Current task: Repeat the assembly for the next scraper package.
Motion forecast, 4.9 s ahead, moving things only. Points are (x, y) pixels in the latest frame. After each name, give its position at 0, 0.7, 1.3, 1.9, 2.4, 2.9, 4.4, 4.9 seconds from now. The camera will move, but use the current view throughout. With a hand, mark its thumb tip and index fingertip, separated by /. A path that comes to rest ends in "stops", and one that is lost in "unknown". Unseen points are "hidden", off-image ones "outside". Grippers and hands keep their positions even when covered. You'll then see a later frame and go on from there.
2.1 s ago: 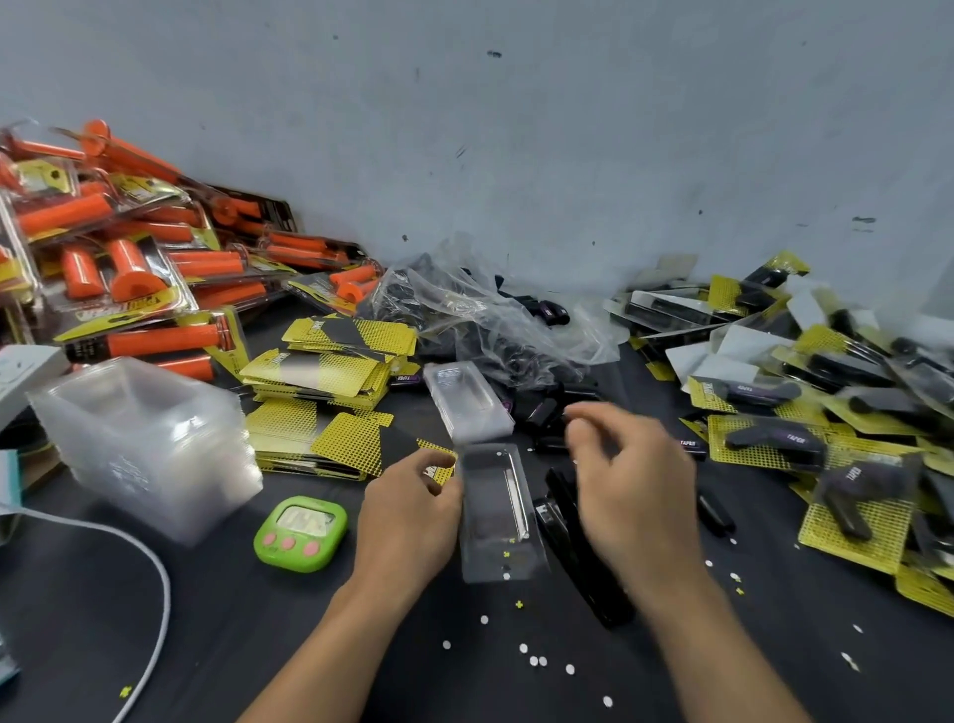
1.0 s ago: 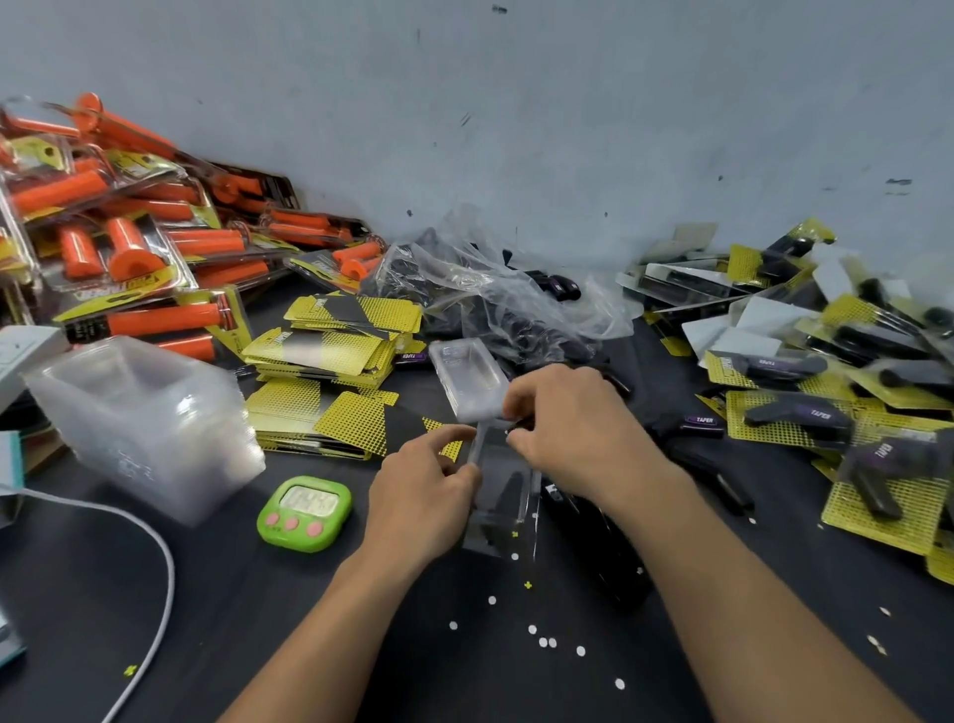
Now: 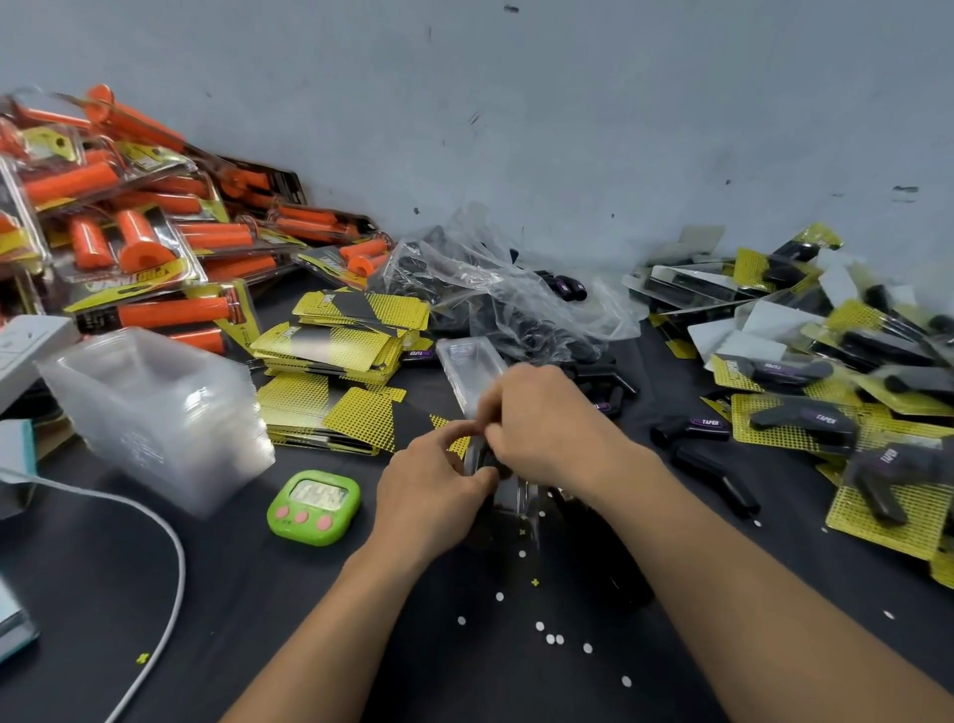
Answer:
clear plastic blister shell: (511, 492) (523, 455) (491, 448) (495, 449) (496, 446) (497, 443) (524, 414) (530, 415)
black angled scraper: (479, 453) (515, 437) (490, 442) (495, 445) (495, 440) (496, 437) (521, 415) (527, 417)
yellow backing card with white back: (394, 425) (406, 344) (510, 563) (506, 537) (509, 538) (499, 558) (507, 522) (508, 524)
left hand: (496, 466)/(492, 432) (476, 479)/(467, 472) (463, 457)/(454, 439) (464, 459)/(462, 447) (456, 466)/(481, 460) (453, 463)/(477, 450) (476, 495)/(490, 410) (481, 524)/(503, 404)
right hand: (498, 435)/(483, 443) (432, 366)/(415, 353) (528, 560)/(532, 546) (529, 558)/(507, 524) (537, 551)/(509, 531) (508, 529)/(509, 522) (530, 471)/(535, 542) (531, 473)/(535, 545)

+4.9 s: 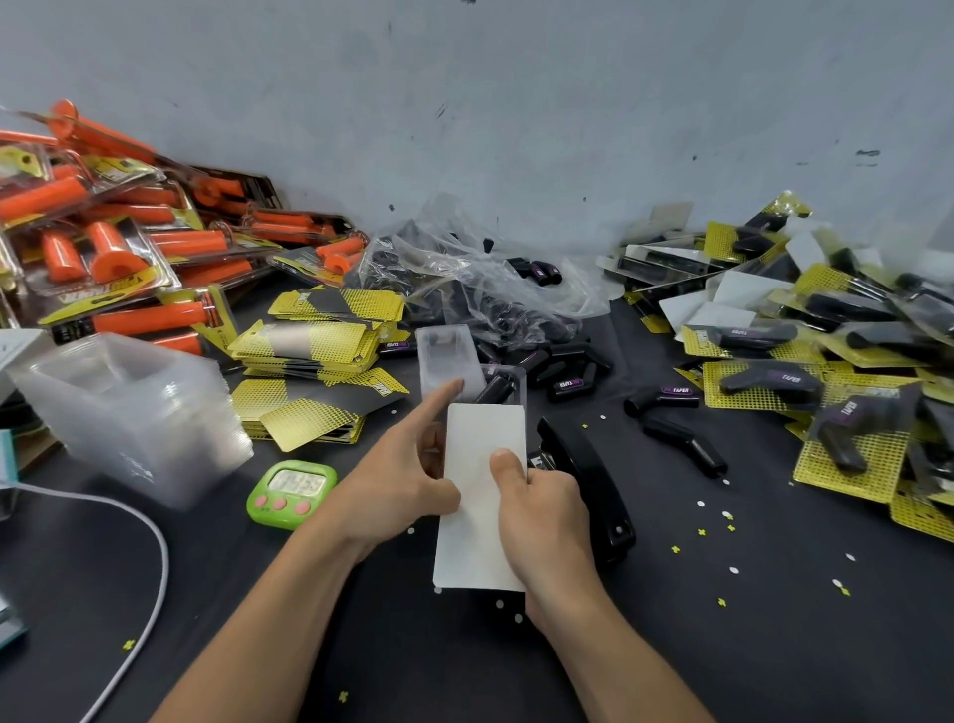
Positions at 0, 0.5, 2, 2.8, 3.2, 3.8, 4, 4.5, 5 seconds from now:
clear plastic blister shell: (498, 391) (468, 407) hidden (479, 428) (458, 435) (438, 429) (446, 425) (424, 407) (423, 401)
black angled scraper: (493, 392) (472, 406) hidden (475, 423) (452, 420) (439, 413) (448, 408) (418, 395) (416, 391)
yellow backing card with white back: (481, 496) (477, 513) (453, 480) (459, 409) (455, 430) (434, 424) (441, 421) (424, 402) (423, 397)
black stapler: (590, 486) (590, 486) (590, 486) (590, 486) (590, 486) (590, 486) (563, 458) (511, 494) (493, 493)
left hand: (454, 497)/(472, 383) (461, 437)/(451, 384) (432, 410)/(440, 396) (463, 409)/(478, 429) (449, 421)/(469, 412) (440, 426)/(437, 394) (444, 426)/(443, 390) (416, 404)/(422, 375) (415, 403)/(425, 368)
right hand: (503, 447)/(509, 514) (478, 451)/(496, 520) (462, 483)/(469, 518) (443, 521)/(452, 510) (463, 485)/(486, 467) (574, 433)/(572, 402) (545, 470)/(561, 436) (471, 514)/(518, 453) (461, 536)/(475, 469)

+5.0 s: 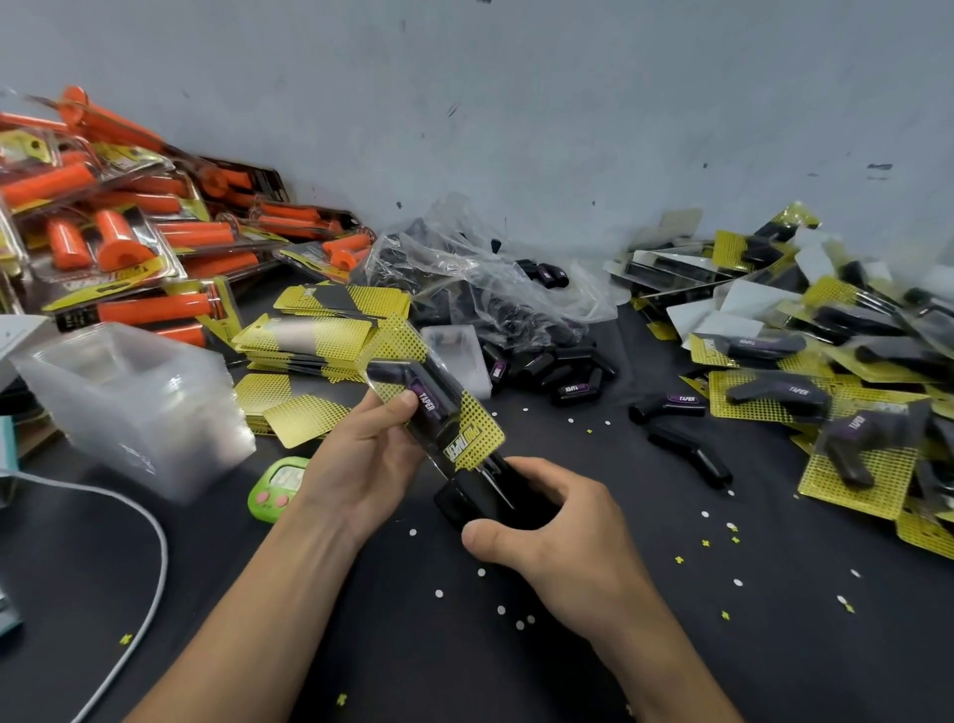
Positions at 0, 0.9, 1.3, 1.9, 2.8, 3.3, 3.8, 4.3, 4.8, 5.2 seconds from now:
clear plastic blister shell: (429, 401) (452, 406) (452, 408) (431, 409) (830, 344) stops
black angled scraper: (422, 391) (446, 399) (447, 399) (423, 396) (840, 328) stops
yellow backing card with white back: (429, 397) (455, 401) (455, 402) (431, 406) (830, 351) stops
black stapler: (498, 496) (505, 486) (506, 485) (572, 491) (534, 482) stops
clear plastic blister shell: hidden hidden hidden hidden hidden hidden hidden (471, 321) (467, 310) (452, 449)
left hand: (421, 402)/(431, 367) (445, 409)/(455, 374) (449, 408)/(454, 375) (420, 401)/(433, 380) (429, 385)/(462, 385) (428, 435)/(438, 410) (437, 436)/(434, 403) (446, 426)/(427, 395) (463, 437)/(460, 381) (410, 394)/(424, 405)
right hand: (465, 539)/(481, 472) (476, 508)/(486, 467) (479, 499)/(484, 463) (563, 440)/(553, 463) (593, 341)/(601, 332) (469, 396)/(454, 370) (477, 396)/(455, 382) (506, 312)/(493, 318) (510, 313)/(500, 314) (439, 508)/(444, 510)

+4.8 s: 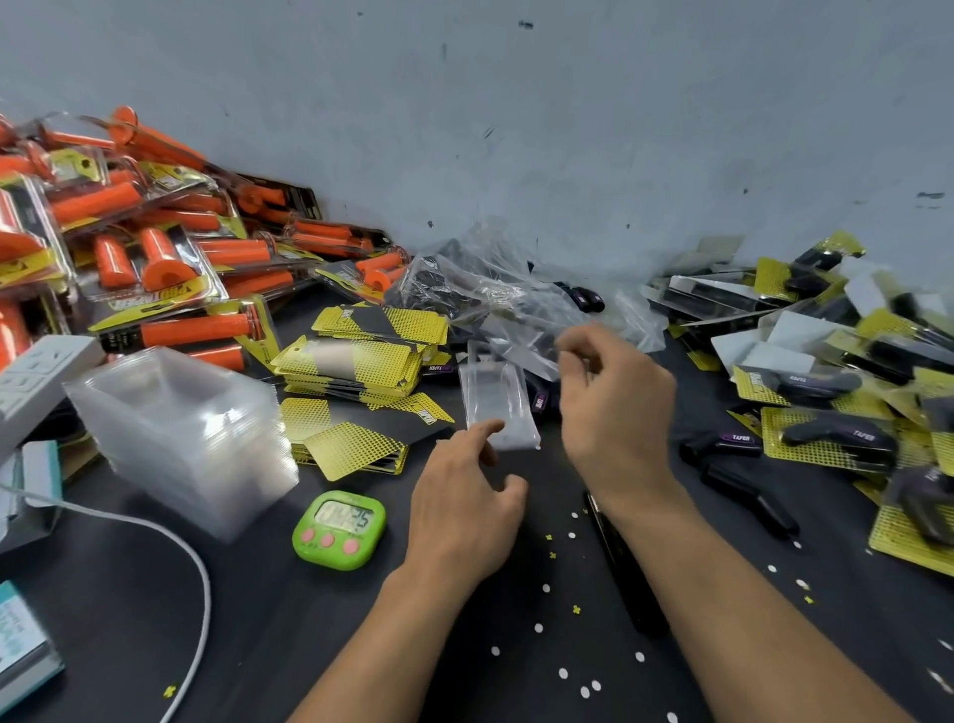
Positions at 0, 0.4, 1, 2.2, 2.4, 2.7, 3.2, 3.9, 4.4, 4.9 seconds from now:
clear plastic blister shell: (522, 346) (506, 493) (513, 510) (517, 521) (515, 510) (515, 509) (509, 513) (514, 518) (509, 513) (503, 516)
black angled scraper: hidden (625, 430) (617, 428) (523, 522) (568, 553) (579, 576) (546, 470) (503, 468) (513, 497) (506, 496)
left hand: (511, 476)/(507, 416) (461, 432)/(473, 442) (488, 463)/(488, 444) (486, 465)/(489, 443) (488, 465)/(492, 446) (485, 464)/(490, 442) (479, 464)/(488, 440) (478, 452)/(500, 443) (479, 456)/(491, 443) (476, 460)/(490, 443)
right hand: (567, 351)/(557, 351) (494, 557)/(500, 561) (645, 444)/(609, 421) (532, 466)/(517, 457) (556, 464)/(555, 476) (594, 532)/(575, 541) (559, 485)/(539, 473) (517, 445)/(493, 439) (536, 506)/(509, 472) (506, 482)/(480, 475)

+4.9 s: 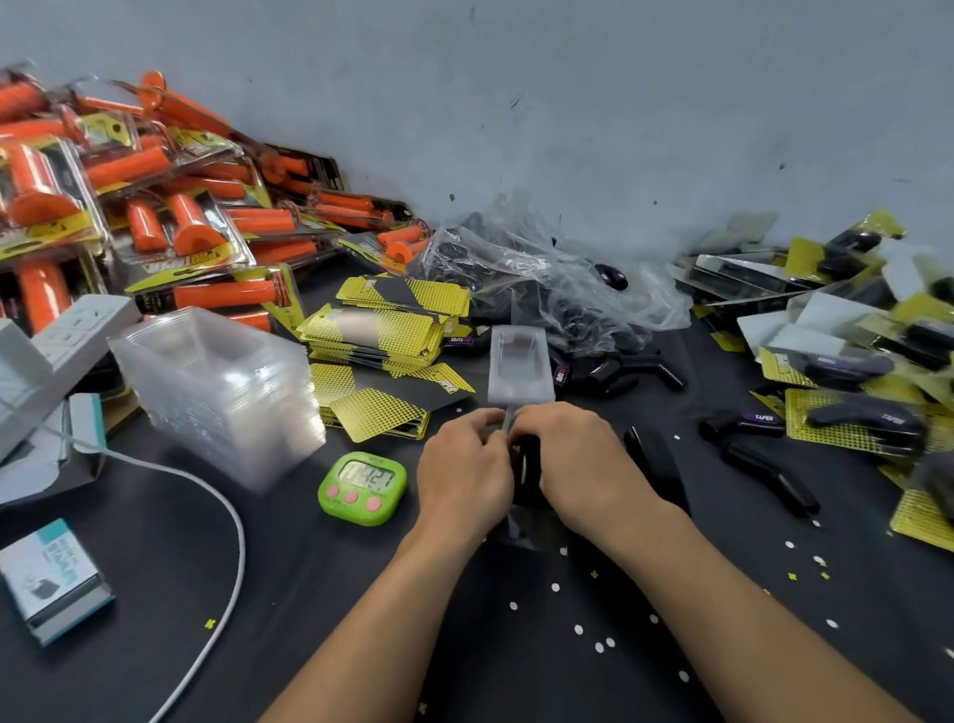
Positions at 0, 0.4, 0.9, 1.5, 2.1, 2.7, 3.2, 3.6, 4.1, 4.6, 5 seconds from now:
clear plastic blister shell: (522, 484) (522, 480) (550, 501) (542, 471) (535, 443) (523, 434) (537, 438) (538, 418) (535, 408) (531, 419) (528, 429)
black angled scraper: (526, 465) (529, 462) hidden hidden (529, 439) (516, 434) (533, 439) (531, 415) (536, 416) (534, 425) (532, 432)
yellow backing card with white back: (401, 401) (401, 401) (391, 403) (459, 303) (549, 533) (540, 540) (542, 565) (533, 535) (541, 525) (534, 473) (532, 446)
left hand: (497, 429)/(511, 413) (517, 432)/(506, 406) (499, 448)/(501, 457) (520, 447)/(511, 432) (500, 435)/(495, 424) (481, 431)/(482, 420) (498, 443)/(503, 418) (495, 432)/(492, 386) (503, 454)/(476, 373) (500, 456)/(504, 383) (494, 417)/(494, 390)
right hand: (527, 451)/(501, 443) (535, 446)/(527, 455) (454, 398)/(417, 382) (521, 315)/(501, 321) (581, 560)/(571, 548) (591, 536)/(568, 510) (562, 535)/(554, 526) (566, 504)/(561, 532) (545, 477)/(542, 509) (529, 509)/(520, 516) (526, 486)/(536, 538)

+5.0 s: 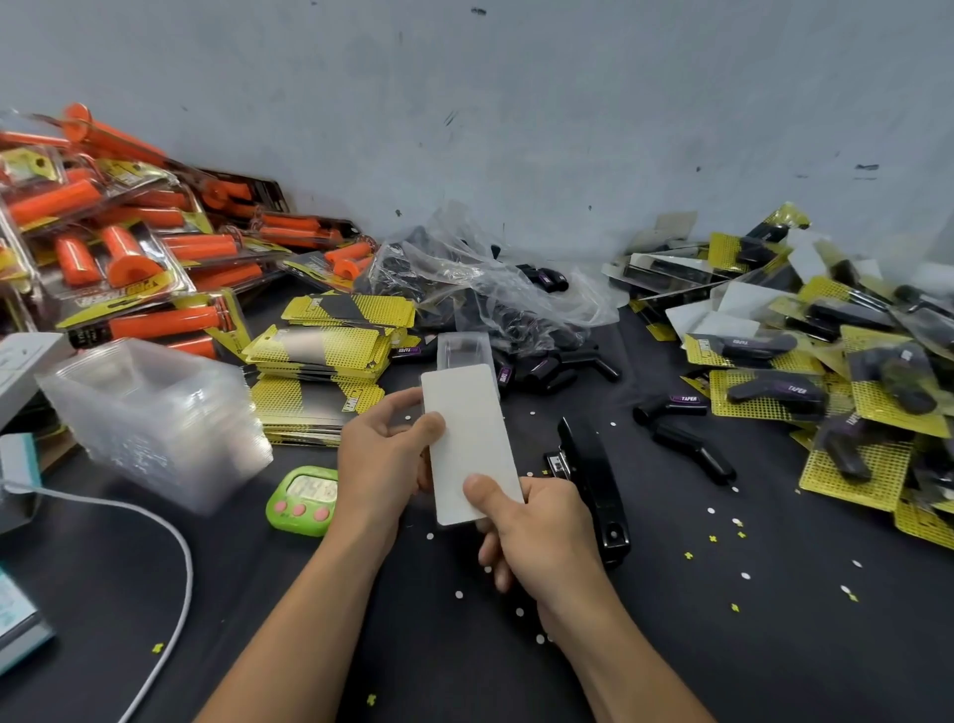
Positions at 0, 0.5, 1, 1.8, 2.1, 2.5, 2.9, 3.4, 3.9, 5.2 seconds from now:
black stapler: (592, 486) (592, 486) (592, 486) (592, 486) (592, 486) (592, 486) (592, 486) (592, 486) (565, 468) (503, 496)
clear plastic blister shell: (465, 427) (461, 438) (454, 453) (455, 461) (454, 462) (450, 457) (452, 458) (452, 447) (444, 438) (440, 410)
black angled scraper: (470, 430) (467, 438) (447, 443) (453, 451) (452, 453) (446, 447) (449, 449) (447, 436) (442, 423) (434, 406)
yellow backing card with white back: (471, 443) (447, 420) (456, 449) (456, 458) (457, 460) (450, 454) (454, 457) (451, 441) (442, 433) (441, 404)
left hand: (435, 419)/(432, 394) (460, 415)/(461, 445) (440, 462)/(458, 438) (433, 489)/(455, 459) (434, 486)/(454, 459) (429, 482)/(445, 453) (433, 484)/(449, 454) (438, 467)/(453, 437) (439, 410)/(431, 410) (428, 406)/(437, 382)
right hand: (464, 481)/(476, 528) (479, 515)/(465, 505) (480, 476)/(474, 469) (480, 500)/(482, 473) (474, 492)/(483, 502) (473, 512)/(474, 484) (472, 503)/(486, 520) (486, 493)/(475, 505) (580, 437)/(579, 457) (485, 552)/(484, 479)

